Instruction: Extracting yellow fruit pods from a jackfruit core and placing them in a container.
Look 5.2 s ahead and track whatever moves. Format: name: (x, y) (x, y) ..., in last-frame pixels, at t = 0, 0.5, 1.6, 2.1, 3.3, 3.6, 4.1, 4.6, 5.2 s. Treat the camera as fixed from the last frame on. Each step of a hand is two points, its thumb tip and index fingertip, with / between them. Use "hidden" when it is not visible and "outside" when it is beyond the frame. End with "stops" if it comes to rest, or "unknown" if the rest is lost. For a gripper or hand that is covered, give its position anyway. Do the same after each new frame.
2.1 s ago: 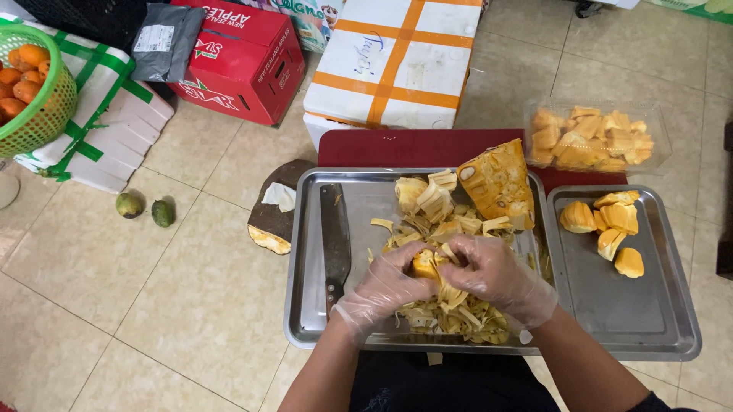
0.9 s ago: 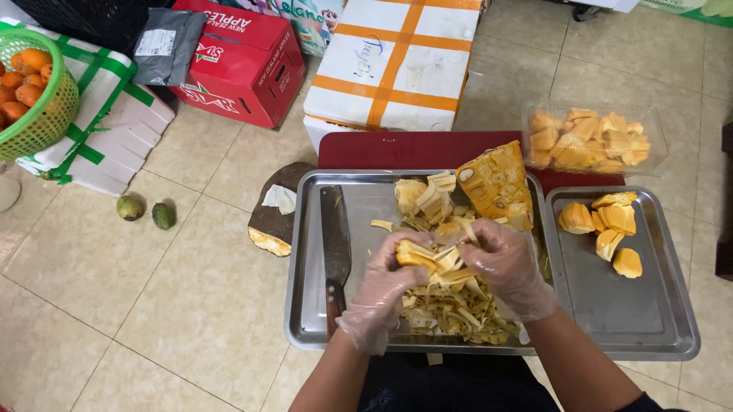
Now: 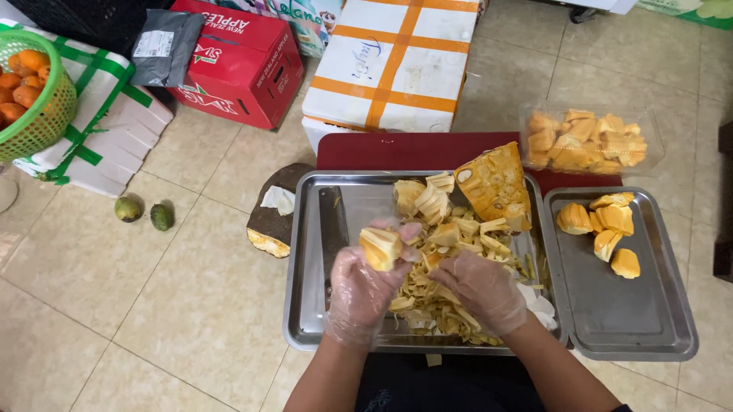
yellow jackfruit pod: (379, 248) (405, 249) (424, 246) (443, 245) (487, 247) (473, 250) (465, 256) (448, 259) (394, 257)
left hand: (364, 250)/(390, 224) (406, 271)/(399, 216) (436, 267)/(428, 223) (448, 263)/(435, 220) (490, 263)/(476, 230) (482, 262)/(471, 240) (475, 268)/(463, 244) (455, 270)/(450, 247) (390, 276)/(400, 250)
right hand: (432, 273)/(449, 278) (448, 262)/(432, 226) (437, 251)/(439, 234) (454, 251)/(457, 234) (508, 247)/(511, 236) (499, 244)/(485, 243) (484, 254)/(488, 252) (470, 254)/(468, 249) (416, 255)/(414, 258)

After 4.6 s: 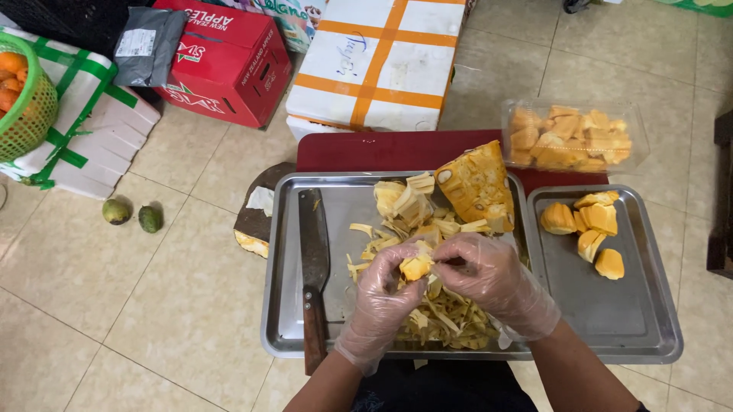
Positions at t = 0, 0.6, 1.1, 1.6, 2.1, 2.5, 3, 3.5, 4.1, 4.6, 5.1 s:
yellow jackfruit pod: (416, 267) (342, 265) (309, 261) (335, 260) (353, 256) (339, 244) (327, 233) (346, 235) (346, 232) (342, 229) (374, 239)
left hand: (424, 278)/(418, 255) (355, 286)/(362, 260) (334, 276)/(325, 254) (355, 275)/(353, 256) (368, 277)/(367, 256) (358, 261)/(344, 234) (328, 238)/(317, 231) (370, 245)/(342, 232) (376, 238)/(345, 229) (337, 230)/(337, 208) (370, 240)/(369, 219)
right hand: (437, 262)/(435, 258) (382, 264)/(380, 267) (349, 265)/(347, 259) (371, 258)/(369, 263) (390, 256)/(383, 258) (396, 247)/(393, 246) (406, 238)/(410, 237) (383, 247)/(385, 246) (370, 246)/(382, 252) (401, 231)/(408, 229) (418, 249)/(438, 255)

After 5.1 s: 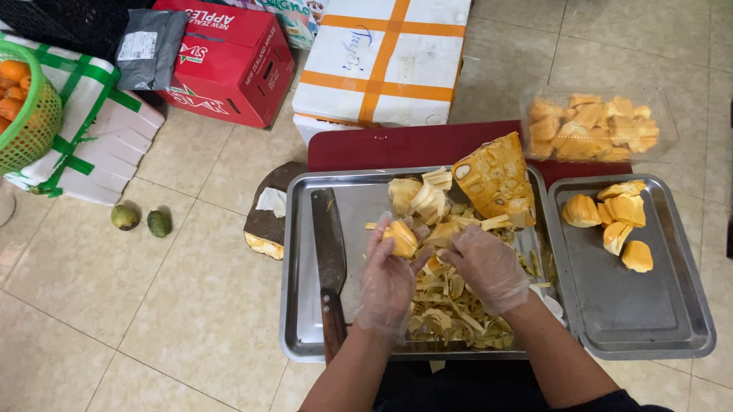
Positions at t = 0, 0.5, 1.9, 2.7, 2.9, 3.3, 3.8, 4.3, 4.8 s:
yellow jackfruit pod: (400, 239) (431, 244) (656, 214) (648, 213) stops
yellow jackfruit pod with pale fibres: (442, 233) (442, 233) (442, 233) (442, 233) (441, 234) (451, 226) (428, 250) stops
left hand: (392, 240)/(389, 218) (425, 246)/(422, 223) (388, 248)/(393, 236) (385, 255)/(386, 242) (385, 257)/(385, 244) (381, 258)/(381, 245) (429, 253)/(434, 235) (441, 266)/(426, 234) (440, 267)/(428, 238)
right hand: (440, 247)/(461, 253) (484, 265)/(477, 248) (638, 219)/(660, 207) (476, 249)/(471, 229) (443, 251)/(442, 218) (455, 241)/(453, 223) (453, 263)/(436, 241) (435, 253)/(437, 244) (442, 249)/(444, 248)

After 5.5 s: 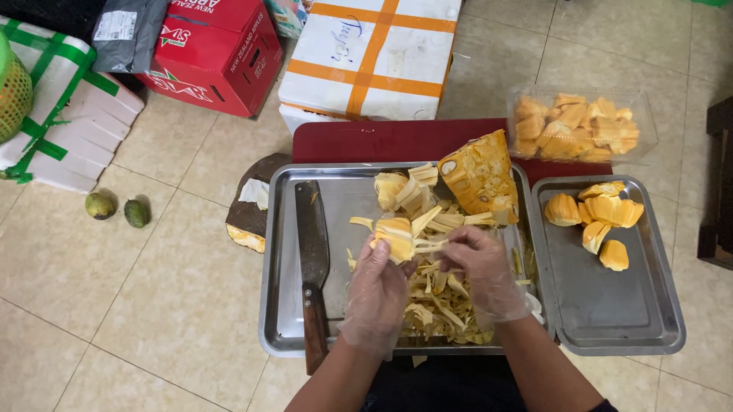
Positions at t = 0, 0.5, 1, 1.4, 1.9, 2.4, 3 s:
yellow jackfruit pod with pale fibres: (394, 239) (404, 246) (417, 251) (416, 250) (407, 246) (382, 237) (405, 250)
left hand: (383, 241)/(390, 224) (411, 257)/(410, 228) (420, 261)/(419, 236) (420, 262)/(416, 235) (414, 258)/(411, 232) (373, 244)/(379, 226) (413, 262)/(412, 233)
right hand: (446, 241)/(442, 246) (431, 249)/(434, 247) (434, 246)/(432, 245) (429, 249)/(428, 245) (436, 243)/(435, 245) (460, 243)/(454, 239) (419, 253)/(423, 247)

